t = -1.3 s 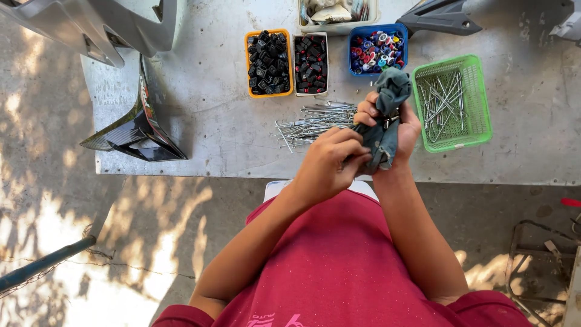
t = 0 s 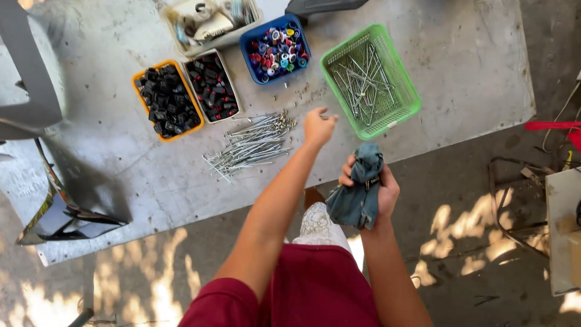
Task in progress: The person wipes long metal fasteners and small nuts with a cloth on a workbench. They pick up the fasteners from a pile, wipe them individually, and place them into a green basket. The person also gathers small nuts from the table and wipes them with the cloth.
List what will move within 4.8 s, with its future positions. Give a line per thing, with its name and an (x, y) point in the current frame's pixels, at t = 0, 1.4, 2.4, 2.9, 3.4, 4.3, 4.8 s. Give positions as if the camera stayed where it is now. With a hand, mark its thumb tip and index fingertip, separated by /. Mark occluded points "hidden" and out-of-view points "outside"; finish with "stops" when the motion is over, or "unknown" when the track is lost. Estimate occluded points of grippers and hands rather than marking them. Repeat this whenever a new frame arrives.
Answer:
grey-blue cloth: (360, 189) (225, 164) (251, 170) (277, 172) (201, 189) (191, 214) (170, 230)
handful of small metal nuts: (369, 182) (224, 186) (254, 166) (281, 162) hidden hidden (196, 182)
left hand: (335, 117)/(326, 110) (210, 211)/(206, 210) (336, 155)/(340, 150) (220, 179)/(212, 163) (215, 172)/(237, 152) (181, 169)/(197, 157) (164, 163)/(186, 151)
right hand: (382, 159)/(361, 155) (243, 150)/(212, 139) (291, 143)/(271, 132) (295, 141)/(280, 132) (183, 207)/(180, 186) (156, 229)/(161, 221) (164, 214)/(148, 202)

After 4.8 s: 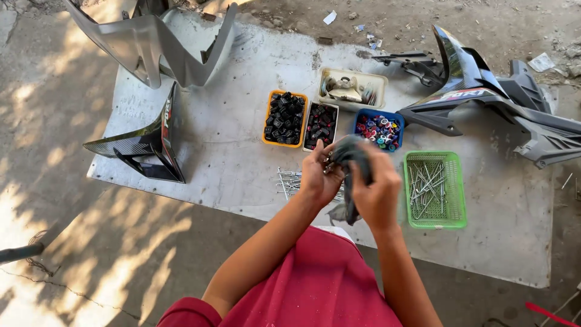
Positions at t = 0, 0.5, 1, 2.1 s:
grey-blue cloth: (351, 173) (351, 192) (361, 231) (339, 230)
handful of small metal nuts: (328, 165) (327, 175) (360, 179) hidden
left hand: (315, 141)/(337, 141) (315, 146)/(342, 149) (350, 164)/(355, 180) (350, 189)/(355, 185)
right hand: (353, 160)/(357, 145) (354, 170)/(350, 165) (378, 203)/(377, 213) (343, 219)/(351, 221)

